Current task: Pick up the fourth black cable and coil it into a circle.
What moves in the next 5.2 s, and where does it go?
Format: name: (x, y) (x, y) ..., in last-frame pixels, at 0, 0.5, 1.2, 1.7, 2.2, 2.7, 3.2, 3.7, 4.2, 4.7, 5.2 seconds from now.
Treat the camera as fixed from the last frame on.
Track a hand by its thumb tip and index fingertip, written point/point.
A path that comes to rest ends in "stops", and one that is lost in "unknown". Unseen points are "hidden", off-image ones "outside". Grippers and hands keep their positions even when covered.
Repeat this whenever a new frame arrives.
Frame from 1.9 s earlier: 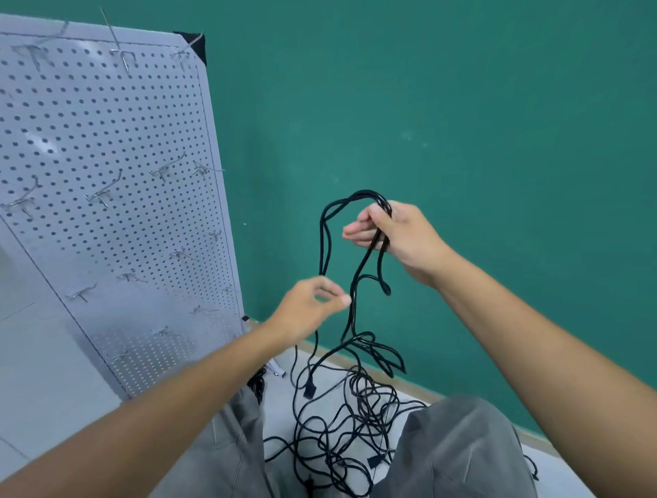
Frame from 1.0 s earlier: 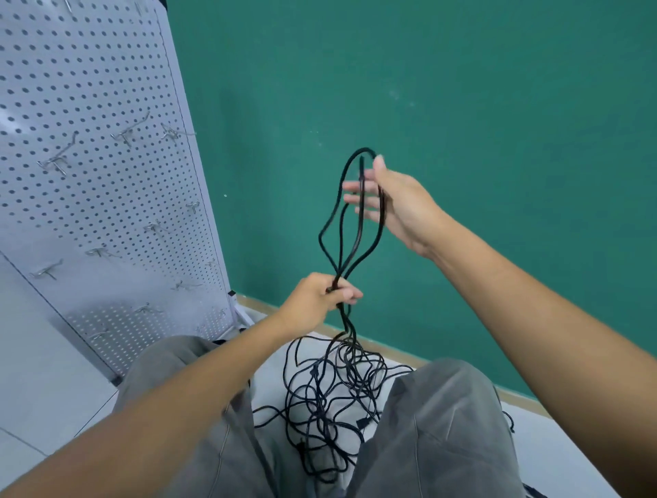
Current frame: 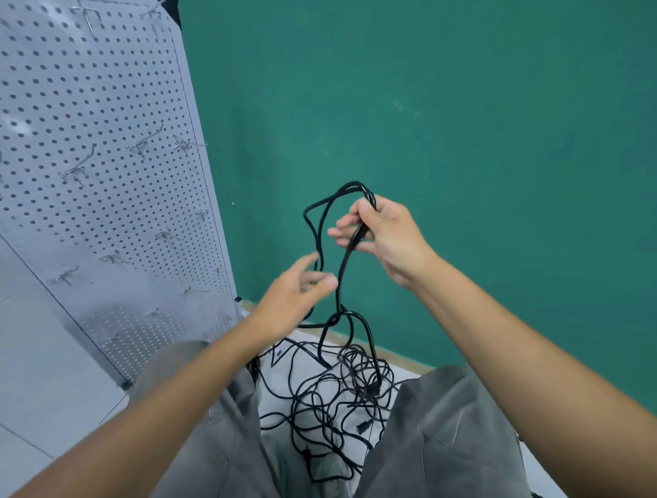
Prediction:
black power cable: (342, 272) (344, 269) (328, 288) (313, 277) (289, 277) (307, 273) (425, 341) (355, 325) (286, 258) (335, 235) (283, 292)
left hand: (337, 279)/(321, 251) (351, 323)/(351, 297) (327, 212)/(317, 234) (322, 193)/(310, 211) (314, 199)/(303, 217) (294, 245)/(268, 261) (363, 163)/(374, 156) (353, 108)/(389, 189) (335, 155)/(341, 140) (255, 158)/(283, 125) (133, 280)/(191, 246)
right hand: (359, 205)/(352, 214) (357, 186)/(346, 199) (374, 231)/(343, 259) (399, 230)/(367, 238) (473, 159)/(402, 167) (486, 156)/(482, 195) (441, 75)/(426, 84) (451, 67)/(442, 42) (406, 217)/(399, 171) (334, 257)/(313, 269) (304, 306)/(304, 317)

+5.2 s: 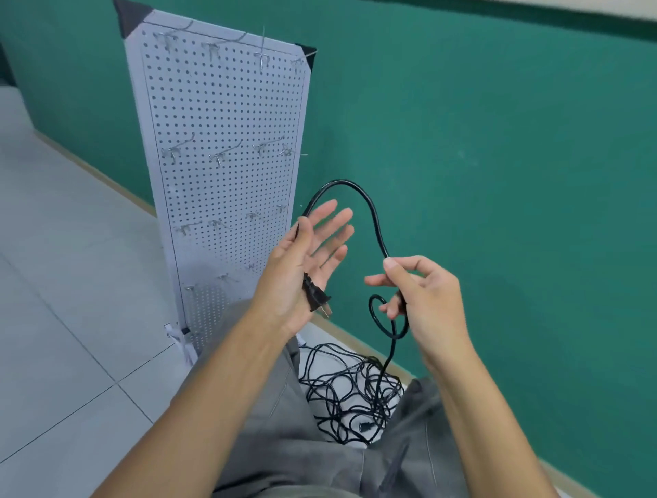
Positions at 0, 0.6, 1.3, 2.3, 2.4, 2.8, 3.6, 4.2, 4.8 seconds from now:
black power cable: (382, 246) (322, 277) (375, 280) (248, 228) (237, 223) (250, 233) (352, 289) (307, 264) (374, 301)
left hand: (310, 217)/(336, 208) (300, 234)/(312, 246) (371, 267)/(381, 299) (243, 224)/(243, 243) (232, 220)/(234, 241) (243, 229)/(239, 250) (360, 307)/(348, 311) (337, 282)/(308, 279) (386, 304)/(388, 309)
right hand: (390, 260)/(387, 268) (320, 303)/(349, 257) (443, 204)/(388, 235) (291, 336)/(281, 363) (298, 343)/(286, 356) (339, 329)/(339, 342) (374, 287)/(376, 275) (385, 303)/(386, 330) (424, 264)/(408, 275)

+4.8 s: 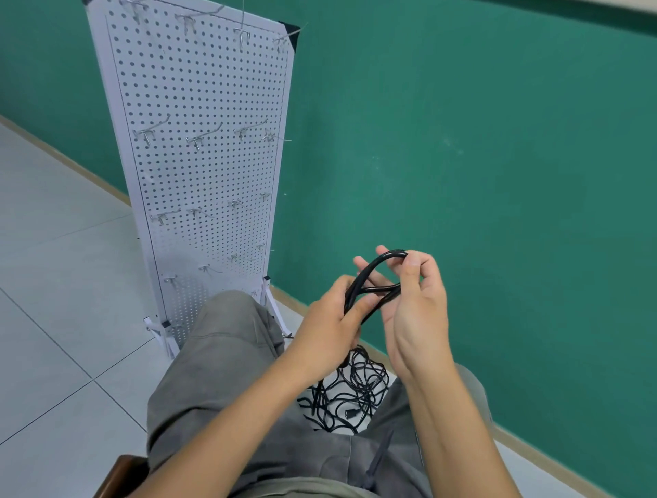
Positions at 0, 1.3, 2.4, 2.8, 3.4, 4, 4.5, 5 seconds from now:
black power cable: (361, 290) (241, 237) (350, 278) (305, 263) (357, 292) (356, 311) (327, 284) (226, 251)
left hand: (373, 293)/(375, 298) (229, 211)/(247, 239) (346, 270)/(349, 303) (319, 249)/(312, 285) (379, 299)/(376, 302) (388, 315)/(383, 327) (321, 257)/(333, 299) (200, 225)/(232, 249)
right hand: (412, 252)/(396, 263) (296, 318)/(278, 343) (353, 290)/(378, 287) (371, 284)/(368, 298) (402, 248)/(400, 248) (393, 254)/(378, 262) (391, 264)/(327, 267) (289, 332)/(278, 352)

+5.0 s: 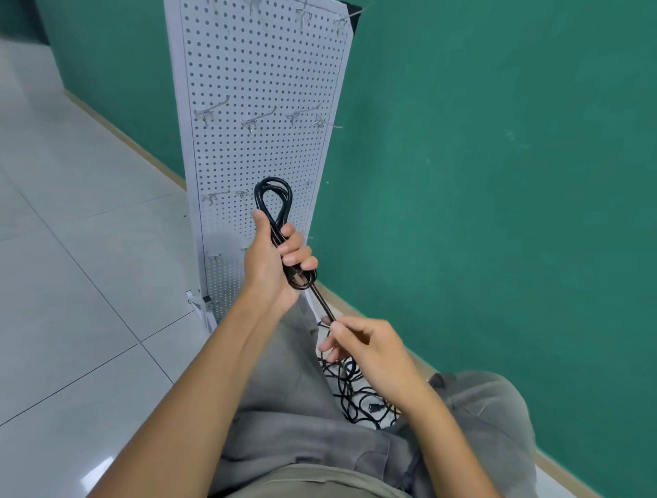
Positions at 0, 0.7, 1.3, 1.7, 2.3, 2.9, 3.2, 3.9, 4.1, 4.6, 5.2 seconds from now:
black power cable: (279, 234) (374, 283) (380, 273) (350, 252) (412, 290) (416, 319) (417, 307) (420, 294) (414, 283) (329, 234) (272, 216)
left hand: (256, 207)/(286, 233) (372, 253)/(385, 289) (379, 238)/(385, 286) (385, 244)/(367, 266) (435, 298)/(420, 332) (445, 334)/(418, 370) (446, 316)/(432, 341) (450, 306)/(426, 317) (430, 285)/(418, 311) (339, 216)/(342, 242) (283, 206)/(286, 231)
right hand: (334, 321)/(322, 340) (360, 316)/(388, 270) (381, 283)/(431, 262) (413, 281)/(411, 299) (464, 236)/(446, 255) (457, 246)/(419, 256) (471, 241)/(439, 253) (505, 214)/(450, 236) (476, 206)/(436, 230) (389, 269)/(341, 283) (346, 313)/(328, 304)

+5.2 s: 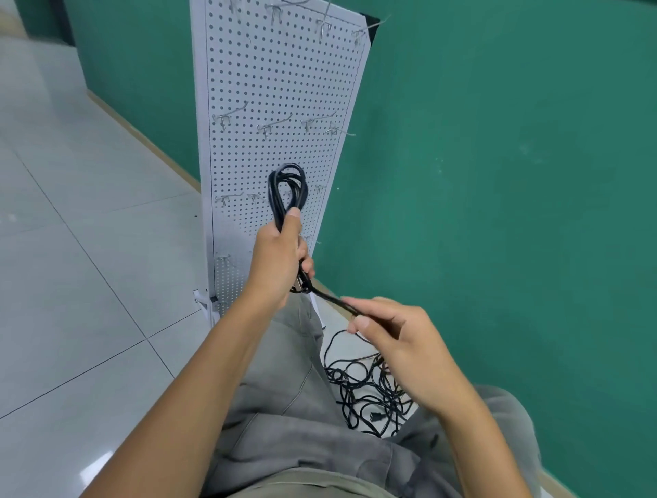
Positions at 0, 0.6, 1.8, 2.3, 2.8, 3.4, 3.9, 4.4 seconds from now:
black power cable: (285, 221) (393, 272) (402, 283) (412, 287) (383, 273) (283, 221) (354, 255) (387, 269)
left hand: (296, 211)/(298, 236) (400, 252)/(400, 286) (412, 279)/(404, 307) (426, 293)/(416, 318) (403, 268)/(396, 296) (293, 204)/(301, 240) (369, 241)/(362, 279) (423, 260)/(423, 288)
right hand: (354, 320)/(337, 310) (398, 275)/(422, 267) (456, 241)/(432, 257) (472, 244)/(436, 237) (442, 249)/(396, 251) (342, 334)/(335, 325) (381, 282)/(382, 268) (401, 276)/(442, 245)

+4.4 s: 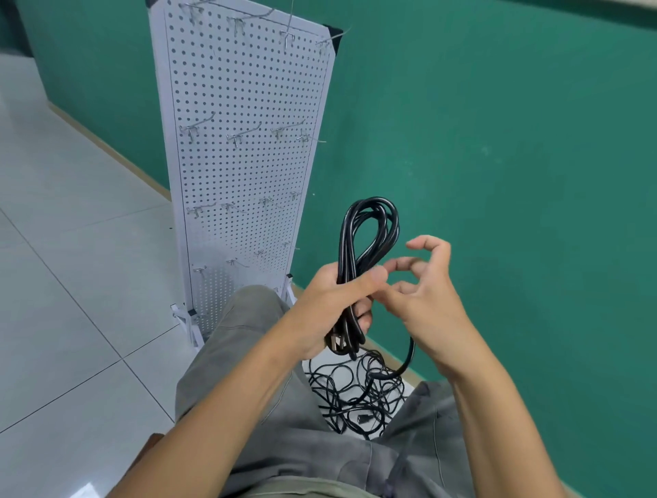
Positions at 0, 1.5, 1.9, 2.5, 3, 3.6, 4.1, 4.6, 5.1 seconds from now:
black power cable: (354, 272) (377, 294) (360, 283) (243, 232) (327, 267) (365, 286) (336, 261) (368, 288) (377, 290)
left hand: (386, 261)/(388, 288) (393, 296)/(387, 311) (380, 271)/(379, 294) (254, 216)/(260, 240) (345, 255)/(338, 291) (386, 275)/(398, 306) (357, 256)/(345, 277) (387, 285)/(373, 307) (399, 293)/(401, 290)
right hand: (369, 278)/(405, 246) (432, 229)/(382, 245) (407, 248)/(361, 250) (318, 332)/(310, 366) (357, 294)/(349, 287) (373, 282)/(402, 276) (384, 295)/(374, 305) (421, 255)/(401, 272) (415, 231)/(404, 243)

